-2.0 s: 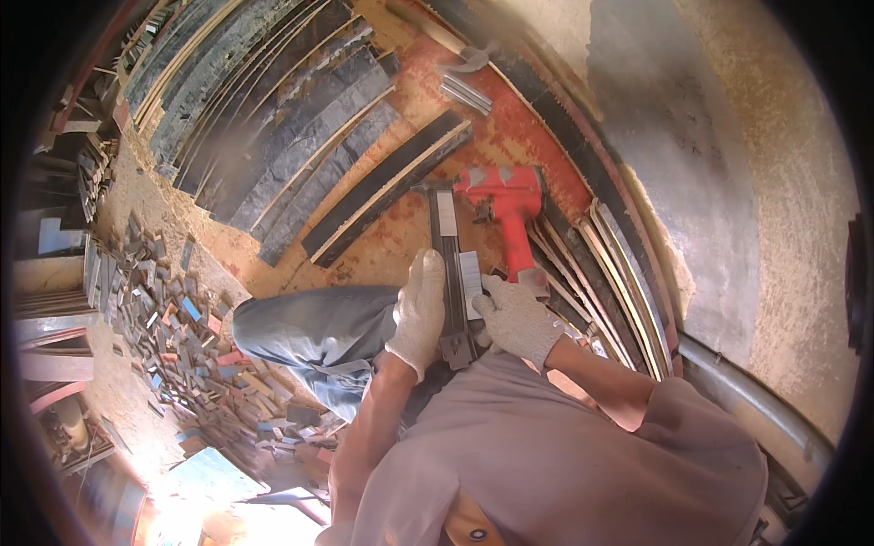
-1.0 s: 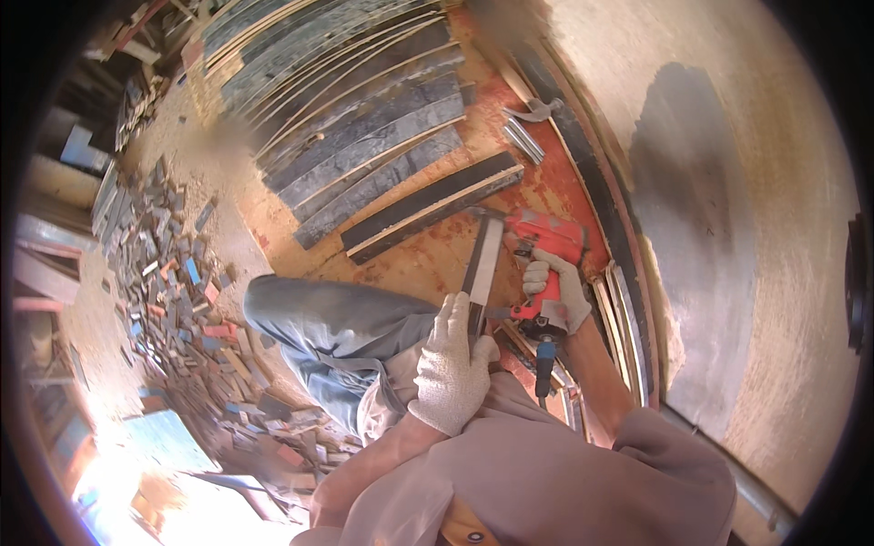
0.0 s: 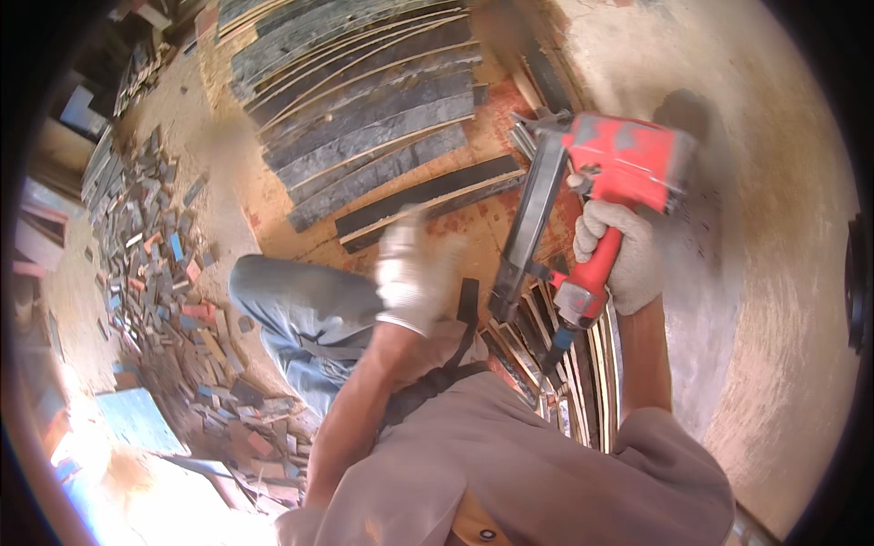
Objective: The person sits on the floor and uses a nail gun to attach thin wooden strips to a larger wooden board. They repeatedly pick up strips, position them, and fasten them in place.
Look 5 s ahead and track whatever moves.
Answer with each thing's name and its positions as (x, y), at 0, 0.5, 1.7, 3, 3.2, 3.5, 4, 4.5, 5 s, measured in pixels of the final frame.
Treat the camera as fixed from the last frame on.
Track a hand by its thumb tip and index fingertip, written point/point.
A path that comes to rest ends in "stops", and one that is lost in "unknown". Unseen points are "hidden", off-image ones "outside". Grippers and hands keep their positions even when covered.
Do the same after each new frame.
red pneumatic nail gun: (598, 198) (575, 244) (549, 214) (486, 238) (483, 238) (468, 243) (479, 248) (449, 285) (444, 283)
pair of black plywood strips: (429, 199) (445, 204) (428, 214) (437, 210) (433, 211) (434, 205) (433, 204) (281, 253) (135, 266)
left hand: (444, 238)/(402, 218) (351, 226)/(369, 234) (344, 225)/(352, 228) (361, 225)/(372, 227) (361, 225)/(373, 228) (361, 224)/(375, 226) (354, 225)/(368, 229) (194, 328)/(209, 316) (206, 294)/(199, 294)
right hand: (602, 203)/(579, 187) (557, 267)/(558, 274) (539, 245)/(536, 246) (481, 275)/(492, 293) (480, 272)/(489, 289) (467, 280)/(477, 295) (473, 290)/(479, 274) (461, 314)/(475, 269) (476, 156)/(494, 126)

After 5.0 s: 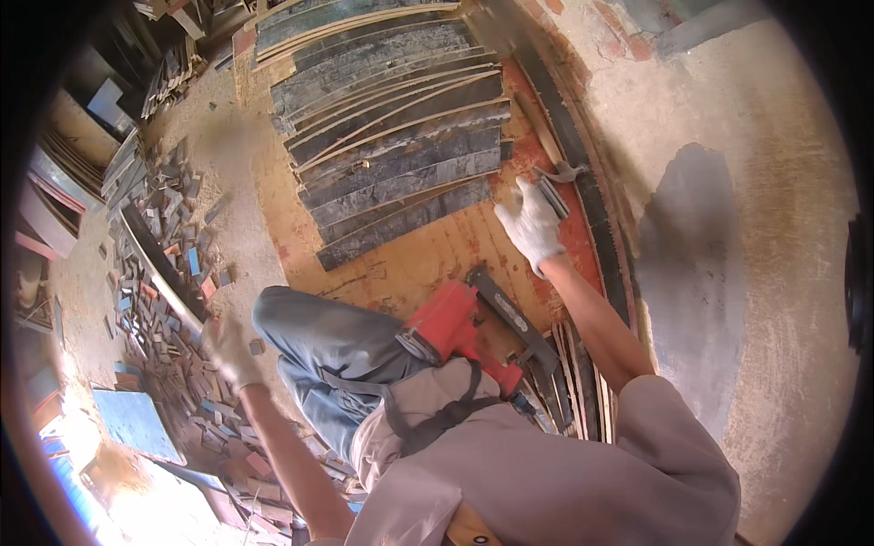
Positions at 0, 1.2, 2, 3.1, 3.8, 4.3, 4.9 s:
pair of black plywood strips: (158, 270) (224, 233) stops
pair of mottled gray plywood strips: (404, 213) (440, 238) (425, 245) (422, 256) (423, 255) (427, 252) (430, 252)
left hand: (229, 312)/(221, 310) (336, 273)/(327, 267) (320, 264)/(317, 270) (331, 280)/(324, 277) (330, 280)/(321, 279) (417, 251)/(411, 245) (415, 247)/(412, 244)
right hand: (503, 210)/(522, 181) (547, 244)/(544, 226) (517, 215)/(513, 205) (509, 231)/(512, 222) (508, 228)/(508, 224) (507, 226)/(507, 224) (459, 355)/(485, 319)

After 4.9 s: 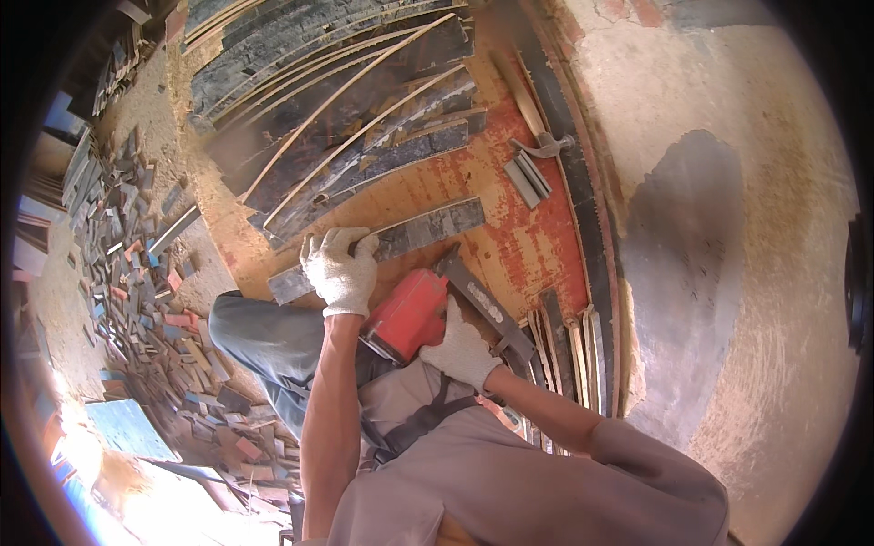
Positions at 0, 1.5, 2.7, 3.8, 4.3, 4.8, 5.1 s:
red pneumatic nail gun: (429, 319) (519, 254) (516, 293) (467, 302) (446, 311) (463, 307) (439, 334)
pair of mottled gray plywood strips: (385, 244) (390, 236) (419, 235) (423, 232) (425, 228) (422, 227) (242, 320)
left hand: (368, 239)/(364, 235) (370, 234)/(367, 233) (335, 266)/(343, 264) (344, 265)/(352, 262) (343, 262)/(352, 261) (321, 266)/(331, 263) (168, 382)/(173, 377)
right hand: (426, 351)/(452, 307) (506, 275)/(496, 268) (492, 318)/(498, 334) (450, 337)/(455, 319) (432, 344)/(436, 321) (461, 360)/(466, 320) (443, 354)/(454, 303)

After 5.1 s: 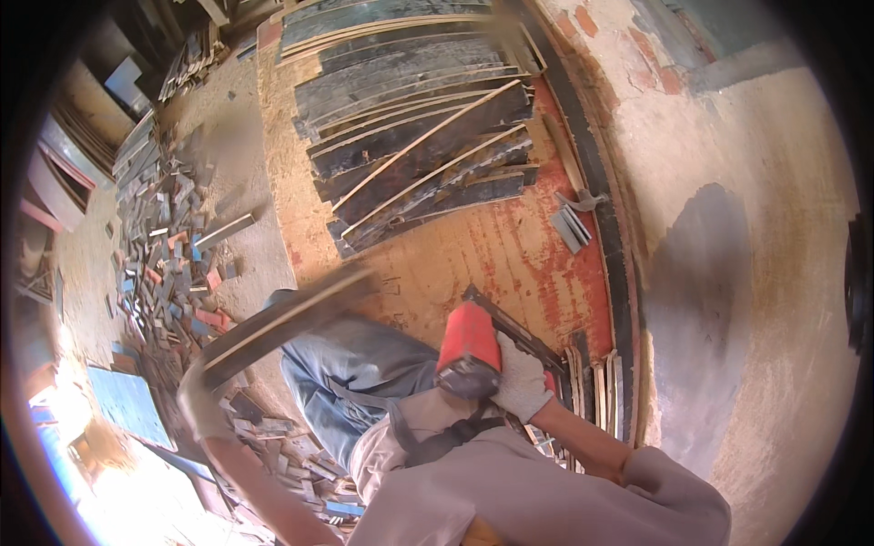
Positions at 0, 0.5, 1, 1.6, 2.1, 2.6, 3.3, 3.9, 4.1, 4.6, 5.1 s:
red pneumatic nail gun: (481, 355) (463, 357) stops
pair of mottled gray plywood strips: (284, 325) (226, 323) stops
thin pale-edged plywood strip: (432, 175) (431, 170) (428, 256) (424, 267) (418, 280) (413, 285) (447, 279) (429, 269) (428, 259) stops
dark brown plywood strip: (429, 142) (429, 142) (429, 142) (389, 253) (392, 262) (389, 268) (448, 296) (430, 283) stops
left hand: (202, 357)/(207, 355) (350, 243)/(335, 239) (336, 278)/(332, 285) (336, 280)/(333, 290) (340, 280)/(337, 290) (340, 281)/(337, 291) (336, 278)/(335, 287) (341, 284)/(333, 277) (342, 283)/(330, 273) (341, 286)/(328, 279) (338, 289)/(325, 282)
right hand: (480, 376)/(495, 332) (527, 156)/(542, 135) (515, 182)/(530, 169) (487, 177)/(503, 149) (469, 246)/(473, 232) (471, 270)/(474, 251) (557, 275)/(557, 258) (519, 266)/(524, 261) (525, 254)/(527, 247) (523, 258)/(525, 250) (519, 264)/(522, 253)

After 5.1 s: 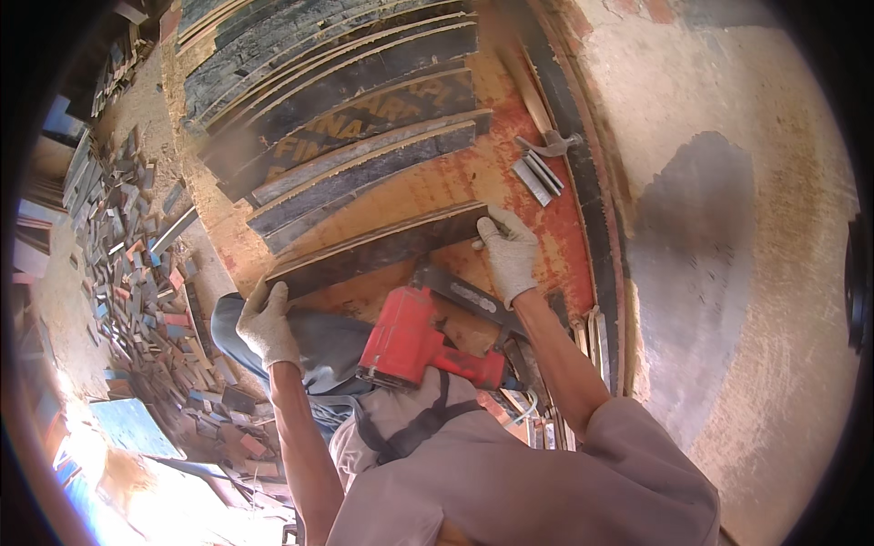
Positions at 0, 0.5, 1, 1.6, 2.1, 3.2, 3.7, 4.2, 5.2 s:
red pneumatic nail gun: (429, 339) (429, 339) (429, 339) (429, 339) (429, 339) (551, 262) (529, 261) (509, 260) (519, 282)
thin pale-edged plywood strip: (377, 233) (379, 232) (370, 231) (379, 229) (409, 222) (412, 222) (406, 224) (405, 225) (411, 238)
dark brown plywood strip: (381, 250) (384, 241) (367, 246) (377, 248) (405, 239) (394, 251) (382, 257) (375, 268) (376, 298)
left hand: (280, 284)/(267, 276) (280, 285)/(266, 276) (281, 282)/(268, 275) (351, 248)/(337, 230) (397, 232)/(392, 228) (400, 228)/(396, 230) (399, 227)/(395, 228) (404, 227)/(398, 227) (341, 268)/(349, 265)
right hand: (480, 221)/(483, 207) (481, 222)/(484, 208) (479, 212)/(484, 207) (475, 208)/(482, 205) (471, 286)/(487, 250) (536, 283)/(538, 297) (516, 290)/(507, 279) (499, 299)/(495, 301) (499, 313)/(508, 335)

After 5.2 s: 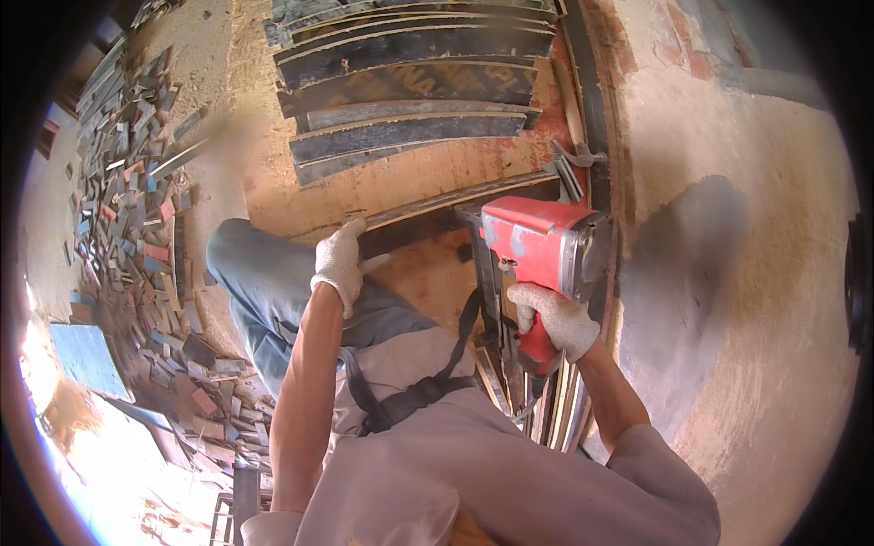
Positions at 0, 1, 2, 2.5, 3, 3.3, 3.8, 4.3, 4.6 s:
red pneumatic nail gun: (535, 263) (509, 267) (479, 276) (426, 299) stops
thin pale-edged plywood strip: (444, 201) (434, 200) (427, 194) (171, 263) (197, 218) stops
dark brown plywood strip: (444, 218) (434, 217) (434, 210) (177, 251) (207, 219) stops
gray plywood strip: (406, 149) (406, 149) (406, 149) (406, 149) (399, 157) (406, 202) stops
blue-gray plywood strip: (404, 134) (404, 134) (404, 134) (404, 134) (401, 143) (405, 189) (402, 183) (401, 174) (411, 170)
left hand: (358, 221)/(365, 221) (360, 217)/(367, 215) (351, 214)/(360, 212) (124, 275)/(118, 279) (303, 170)/(276, 152) (301, 211)/(291, 204) (301, 208)/(288, 203) (304, 211)/(286, 202) (306, 210)/(287, 218)
right hand: (513, 288)/(518, 311) (480, 303)/(483, 301) (459, 334)/(469, 298) (465, 278)/(470, 255) (504, 163)/(522, 135) (496, 194)/(512, 163) (501, 169)/(497, 156) (493, 159)/(491, 152) (521, 152)/(521, 142)

